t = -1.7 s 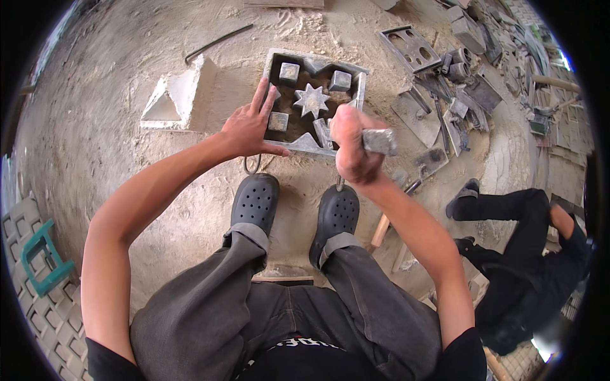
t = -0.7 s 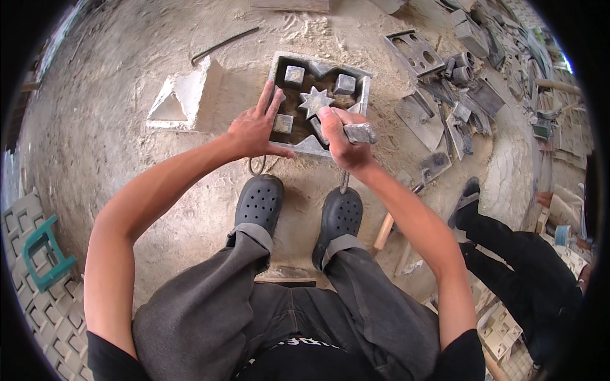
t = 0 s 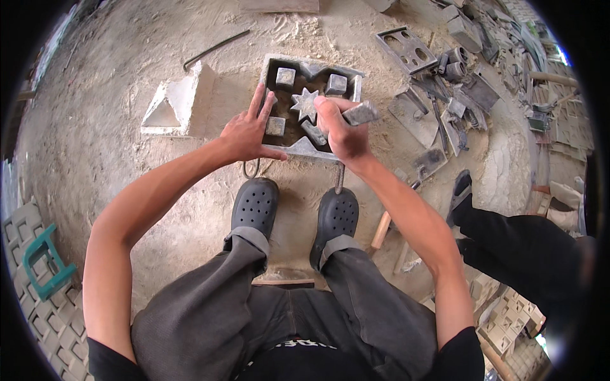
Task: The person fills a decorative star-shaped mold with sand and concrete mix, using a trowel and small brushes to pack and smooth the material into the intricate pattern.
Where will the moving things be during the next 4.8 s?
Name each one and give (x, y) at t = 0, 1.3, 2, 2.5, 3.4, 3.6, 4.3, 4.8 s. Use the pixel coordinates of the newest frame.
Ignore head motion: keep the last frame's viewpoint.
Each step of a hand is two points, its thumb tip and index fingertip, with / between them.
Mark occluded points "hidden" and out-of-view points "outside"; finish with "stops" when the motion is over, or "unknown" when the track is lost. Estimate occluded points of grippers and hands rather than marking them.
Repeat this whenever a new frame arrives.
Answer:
flat metal tamping tool: (340, 122) (367, 151) (364, 153) (377, 141) (386, 127) (374, 122) (363, 114) (356, 126)
right hand: (318, 103)/(321, 124) (347, 150)/(360, 159) (339, 149)/(354, 160) (365, 118)/(372, 151) (399, 87)/(392, 128) (375, 85)/(370, 125) (339, 95)/(353, 120) (328, 109)/(341, 131)

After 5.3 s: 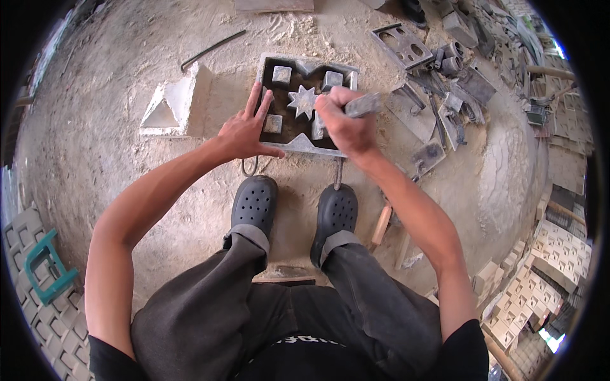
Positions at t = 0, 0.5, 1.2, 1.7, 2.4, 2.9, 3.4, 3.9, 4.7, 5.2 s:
flat metal tamping tool: (347, 111) (365, 116) (373, 126) (341, 110) (337, 117) (337, 109) (338, 112) (337, 121) (425, 144) (404, 153)
left hand: (281, 156)/(267, 90) (283, 155)/(268, 89) (282, 156)/(268, 89) (281, 155)/(268, 90) (284, 156)/(269, 90) (281, 153)/(269, 87) (286, 145)/(274, 83) (281, 151)/(277, 87) (286, 148)/(245, 110) (287, 153)/(247, 109)
right hand: (316, 102)/(336, 122) (335, 98)/(353, 124) (341, 106)/(354, 131) (314, 99)/(326, 118) (306, 109)/(325, 127) (311, 97)/(324, 118) (316, 90)/(324, 116) (316, 103)/(324, 129) (460, 122)/(432, 153) (420, 123)/(397, 155)

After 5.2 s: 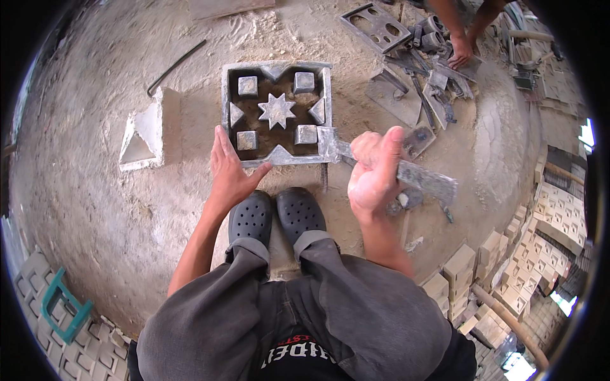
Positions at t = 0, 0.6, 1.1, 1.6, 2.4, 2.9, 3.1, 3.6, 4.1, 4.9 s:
flat metal tamping tool: (383, 165) (362, 146) (374, 159) (371, 145) (371, 154) (365, 151) (364, 143) (374, 137) (386, 137) (354, 110)
right hand: (399, 131)/(376, 166) (356, 122)/(354, 149) (383, 127)/(374, 160) (373, 113)/(371, 148) (371, 123)/(366, 154) (368, 120)/(367, 154) (358, 116)/(362, 146) (384, 111)/(383, 146) (408, 134)/(398, 157) (336, 98)/(348, 123)

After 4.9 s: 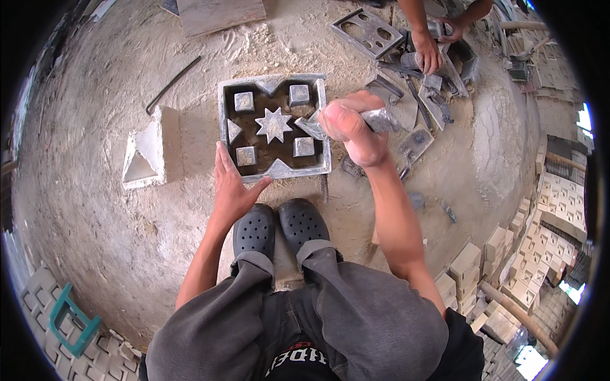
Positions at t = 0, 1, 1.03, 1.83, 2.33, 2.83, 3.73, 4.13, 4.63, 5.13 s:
flat metal tamping tool: (349, 123) (356, 131) (356, 133) (345, 148) (348, 129) (327, 133) (335, 122) (335, 128) (333, 134) (365, 130)
right hand: (330, 113)/(344, 136) (365, 92)/(373, 142) (366, 96)/(375, 143) (354, 153)/(372, 163) (366, 106)/(381, 138) (316, 117)/(334, 135) (312, 105)/(336, 131) (326, 108)/(344, 136) (322, 120)/(336, 143) (395, 71)/(392, 132)

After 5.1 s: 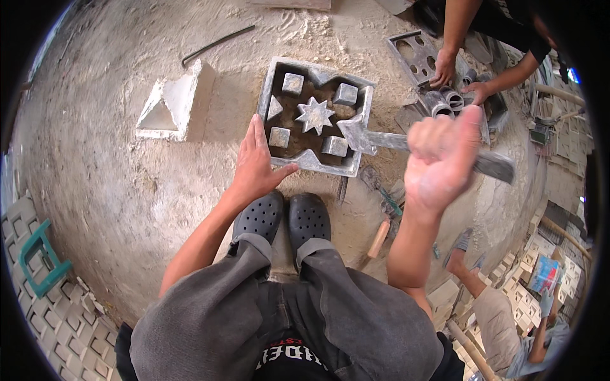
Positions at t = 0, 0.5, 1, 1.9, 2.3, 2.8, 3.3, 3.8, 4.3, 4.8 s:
flat metal tamping tool: (424, 150) (384, 151) (369, 160) (426, 168) (405, 131) (389, 131) (408, 141) (380, 134) (396, 148) (385, 133)
right hand: (467, 110)/(445, 159) (411, 128)/(384, 145) (388, 135)/(369, 157) (486, 147)/(454, 178) (408, 105)/(393, 133) (380, 106)/(380, 136) (404, 123)/(406, 150) (375, 117)/(380, 143) (401, 124)/(400, 156) (375, 104)/(379, 137)

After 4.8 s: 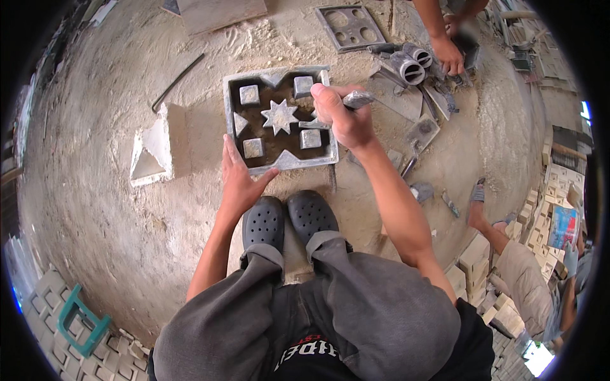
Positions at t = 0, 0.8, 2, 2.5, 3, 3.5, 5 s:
flat metal tamping tool: (336, 111) (368, 100) (363, 95) (334, 108) (327, 104) (353, 96) (335, 67)
right hand: (315, 88)/(333, 118) (372, 58)/(358, 99) (349, 50)/(353, 97) (315, 82)/(322, 112) (307, 83)/(319, 114) (341, 63)/(350, 100) (339, 26)/(336, 58)

